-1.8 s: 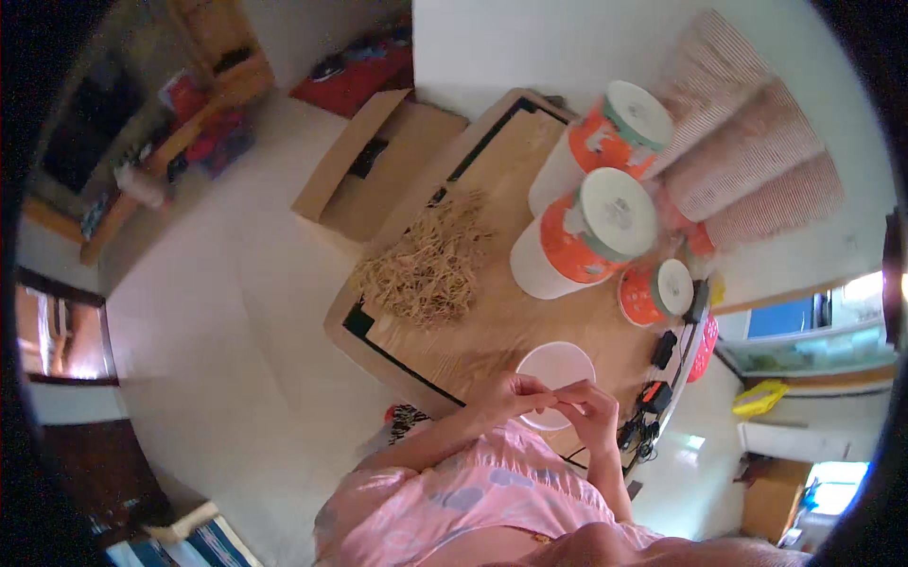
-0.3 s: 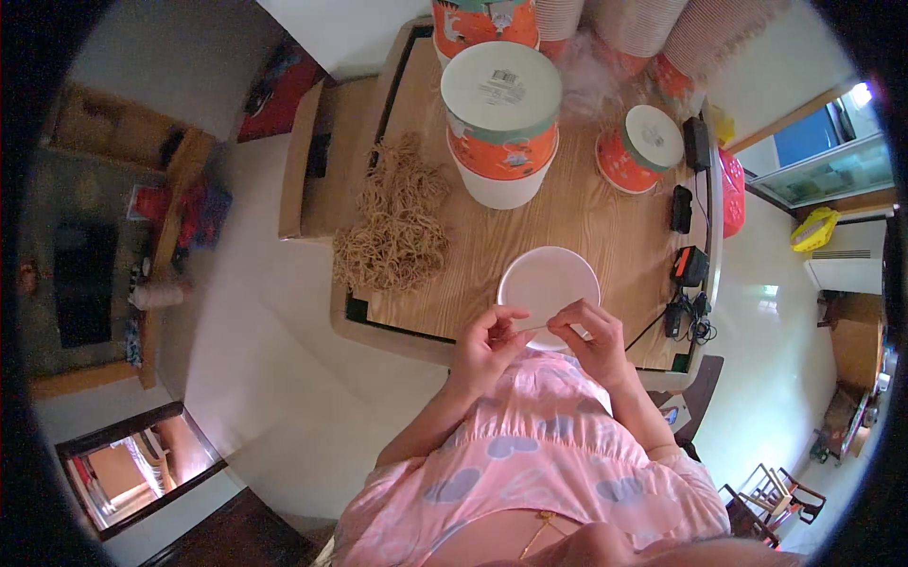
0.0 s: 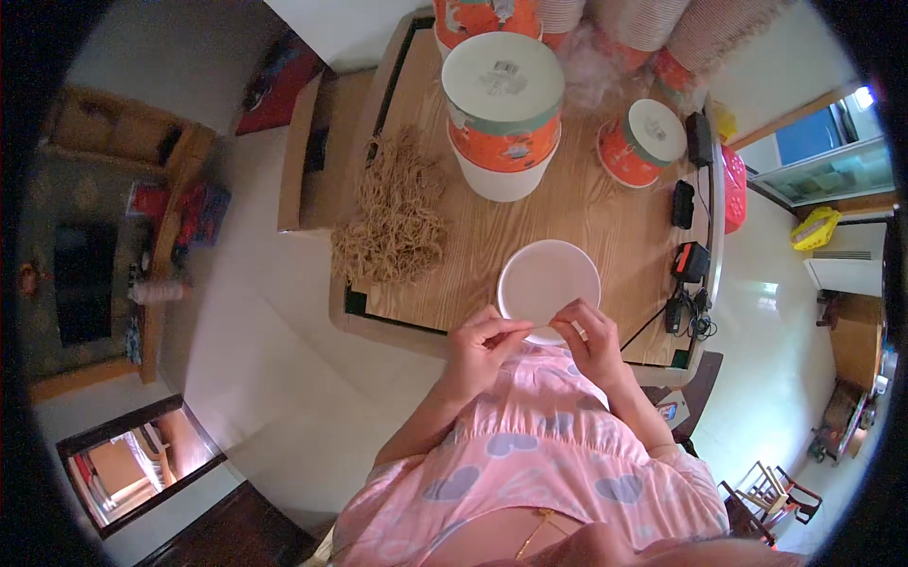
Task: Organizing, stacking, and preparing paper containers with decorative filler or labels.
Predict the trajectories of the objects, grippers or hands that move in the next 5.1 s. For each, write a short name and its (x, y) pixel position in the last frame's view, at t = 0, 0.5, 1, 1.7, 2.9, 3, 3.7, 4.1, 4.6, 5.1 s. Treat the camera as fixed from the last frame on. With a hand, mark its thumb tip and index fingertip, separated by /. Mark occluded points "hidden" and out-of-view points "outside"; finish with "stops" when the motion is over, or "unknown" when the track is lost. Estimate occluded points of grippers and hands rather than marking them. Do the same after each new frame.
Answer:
piece of tan twine: (541, 327) (532, 338) (523, 341) (530, 332) (557, 313) (559, 312) (579, 270) (577, 268) (573, 287) (577, 291)
left hand: (523, 333)/(526, 322) (518, 344)/(518, 335) (518, 344)/(514, 340) (526, 339)/(525, 325) (555, 316)/(550, 311) (556, 314)/(551, 309) (566, 269)/(563, 270) (566, 269)/(562, 271) (567, 290)/(569, 290) (568, 290)/(568, 287)
right hand: (556, 329)/(559, 322) (547, 344)/(548, 335) (533, 352)/(532, 334) (548, 333)/(551, 327) (566, 320)/(566, 313) (567, 319)/(567, 312) (590, 279)/(589, 263) (587, 283)/(583, 264) (580, 297)/(578, 285) (581, 292)/(582, 284)

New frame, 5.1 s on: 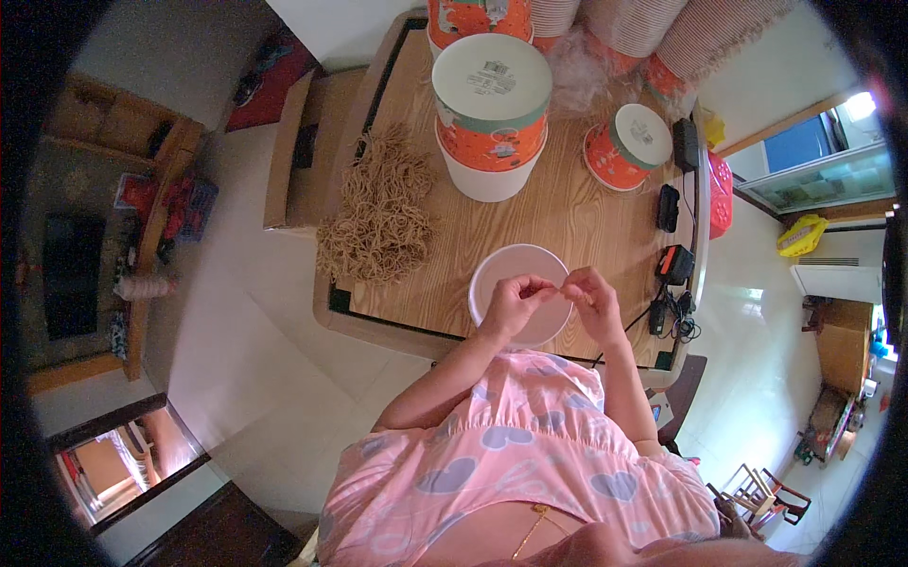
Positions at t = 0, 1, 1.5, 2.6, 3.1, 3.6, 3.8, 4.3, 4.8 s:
piece of tan twine: (560, 291) (556, 287) (559, 287) (563, 265) (560, 284) (562, 282) (563, 278) (561, 264) (562, 265)
left hand: (552, 289)/(551, 287) (550, 292)/(548, 288) (553, 293)/(551, 291) (549, 272)/(548, 272) (552, 284)/(555, 288) (557, 284)/(557, 282) (556, 282)/(554, 278) (549, 269)/(544, 270) (552, 268)/(548, 268)
right hand: (565, 292)/(566, 283) (563, 292)/(562, 279) (567, 290)/(567, 290) (571, 273)/(569, 261) (564, 290)/(564, 277) (571, 289)/(571, 282) (569, 282)/(569, 275) (572, 264)/(568, 262) (567, 269)/(561, 264)

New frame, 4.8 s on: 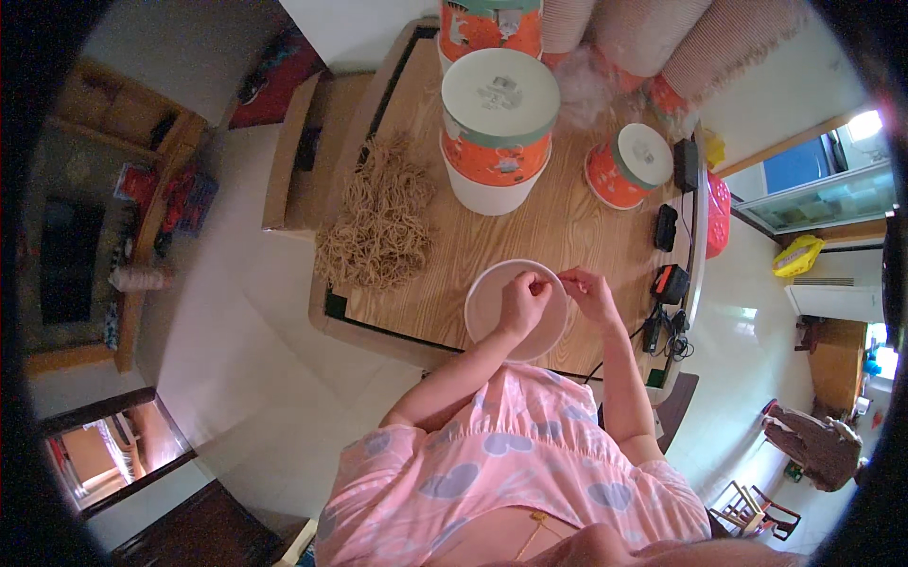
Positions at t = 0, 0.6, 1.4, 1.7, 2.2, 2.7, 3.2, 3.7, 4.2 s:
orange paper bucket with white interior: (516, 310) (519, 320) (544, 341) (550, 343) (551, 343) (551, 343) (546, 343) stops
piece of tan twine: (559, 281) (556, 284) (473, 298) (473, 297) (474, 301) (480, 300) (533, 288) (471, 294) (472, 295)
left hand: (548, 284)/(545, 283) (530, 277)/(536, 266) (540, 289)/(540, 291) (542, 291)/(539, 293) (540, 293)/(538, 294) (539, 293)/(536, 295) (527, 302)/(532, 295) (538, 296)/(534, 290) (533, 285)/(535, 289)
right hand: (564, 285)/(558, 280) (561, 270)/(560, 270) (544, 272)/(542, 270) (558, 252)/(562, 257) (546, 271)/(556, 281) (549, 283)/(550, 284) (548, 278)/(546, 278) (547, 279)/(547, 279) (545, 287)/(547, 285)

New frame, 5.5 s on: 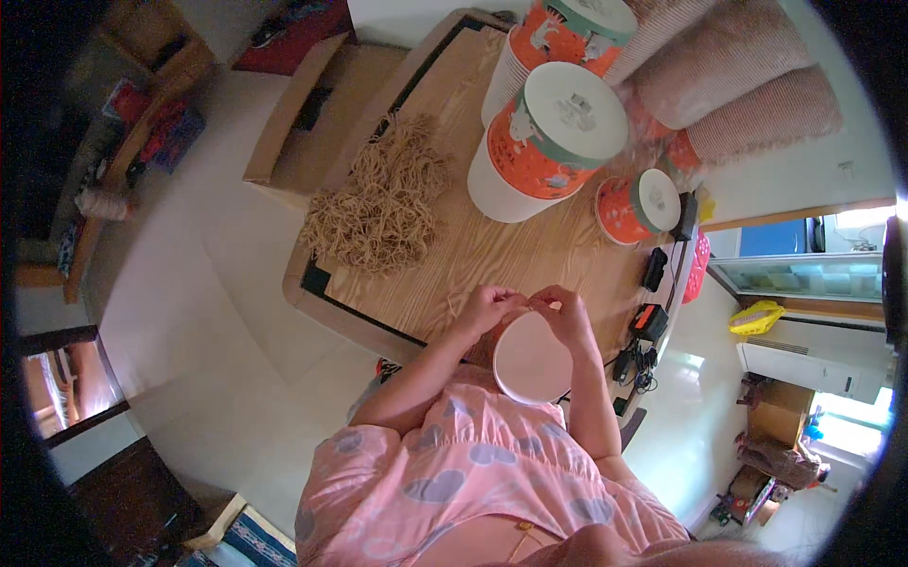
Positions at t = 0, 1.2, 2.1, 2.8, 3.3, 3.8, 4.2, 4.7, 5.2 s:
piece of tan twine: (525, 303) (511, 301) (521, 303) (462, 299) stops
left hand: (522, 302)/(523, 300) (506, 302)/(504, 299) (519, 303)/(517, 301) (521, 304)/(519, 302) stops
right hand: (533, 303)/(534, 300) (520, 305)/(524, 299) (530, 299)/(530, 296) (532, 299)/(532, 296) (536, 296)/(536, 295) (537, 295)/(537, 296) (534, 299)/(529, 287) (543, 291)/(549, 298) (542, 297)/(538, 281)

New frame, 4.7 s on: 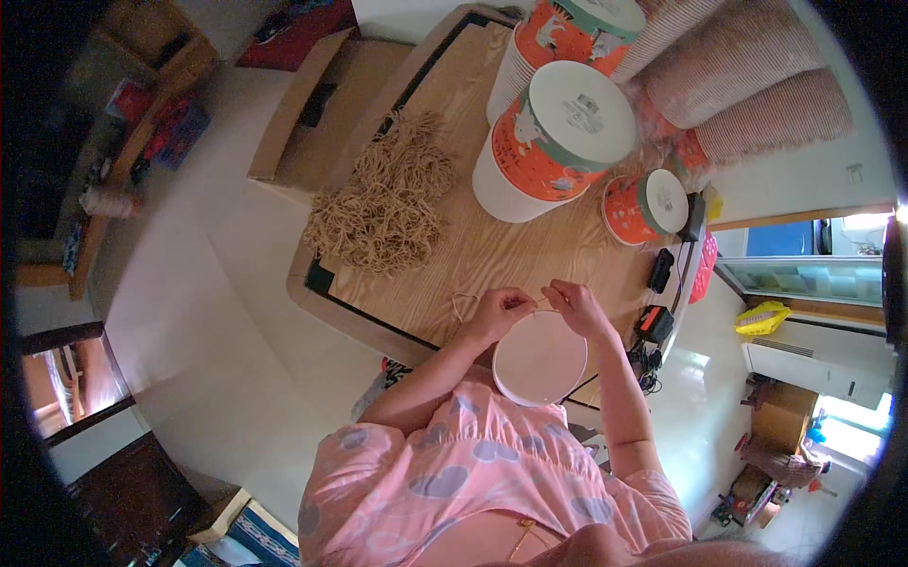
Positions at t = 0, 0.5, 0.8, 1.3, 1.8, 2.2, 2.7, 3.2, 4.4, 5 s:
piece of tan twine: (465, 305) (466, 304) (467, 304) (464, 304) (466, 305) (529, 303) (531, 305) (522, 306) stops
left hand: (534, 308)/(532, 308) (533, 303)/(530, 303) (534, 306)/(530, 306) (527, 305)/(525, 305) (525, 303)/(524, 303) (519, 310)/(514, 303) (523, 309)/(521, 303) (517, 300)/(521, 305) (522, 304)/(517, 300) (509, 306)/(507, 298)
right hand: (548, 292)/(554, 300) (547, 298)/(543, 282) (549, 294)/(548, 288) (543, 296)/(542, 291) (545, 290)/(550, 297) (545, 293)/(548, 294) (545, 302)/(545, 299) (534, 308)/(538, 306) (534, 306)/(537, 285) (528, 307)/(529, 290)

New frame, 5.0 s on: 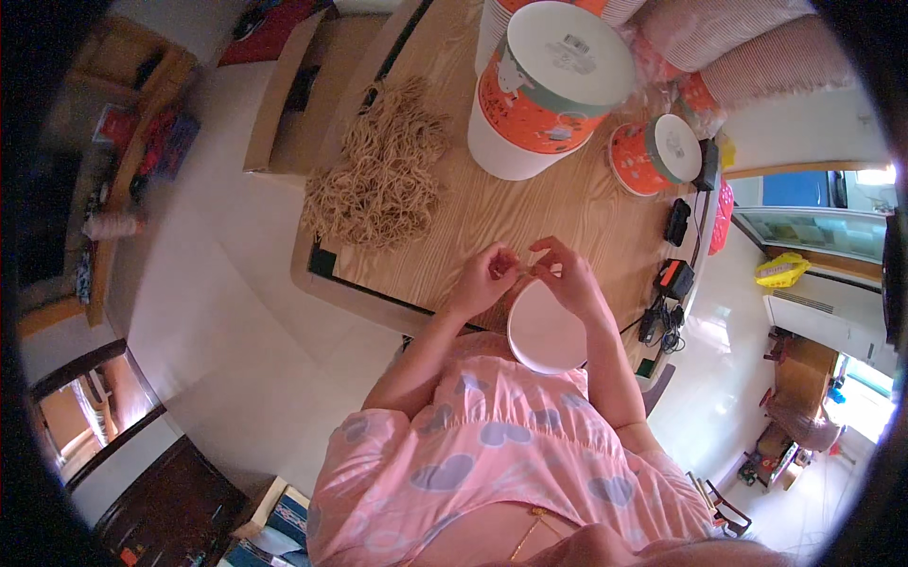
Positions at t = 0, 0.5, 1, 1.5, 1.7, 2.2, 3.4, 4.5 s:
left hand: (518, 270)/(516, 261) (530, 273)/(530, 266) (521, 269)/(523, 267) (522, 269)/(523, 270) (524, 273)/(524, 271) (511, 274)/(513, 268) (509, 270)/(510, 273) (515, 251)/(512, 246)
right hand: (538, 269)/(538, 251) (543, 268)/(544, 260) (544, 271)/(545, 264) (531, 279)/(537, 273) (532, 280)/(537, 275) (533, 275)/(536, 272) (528, 277)/(531, 274) (533, 257)/(531, 256)

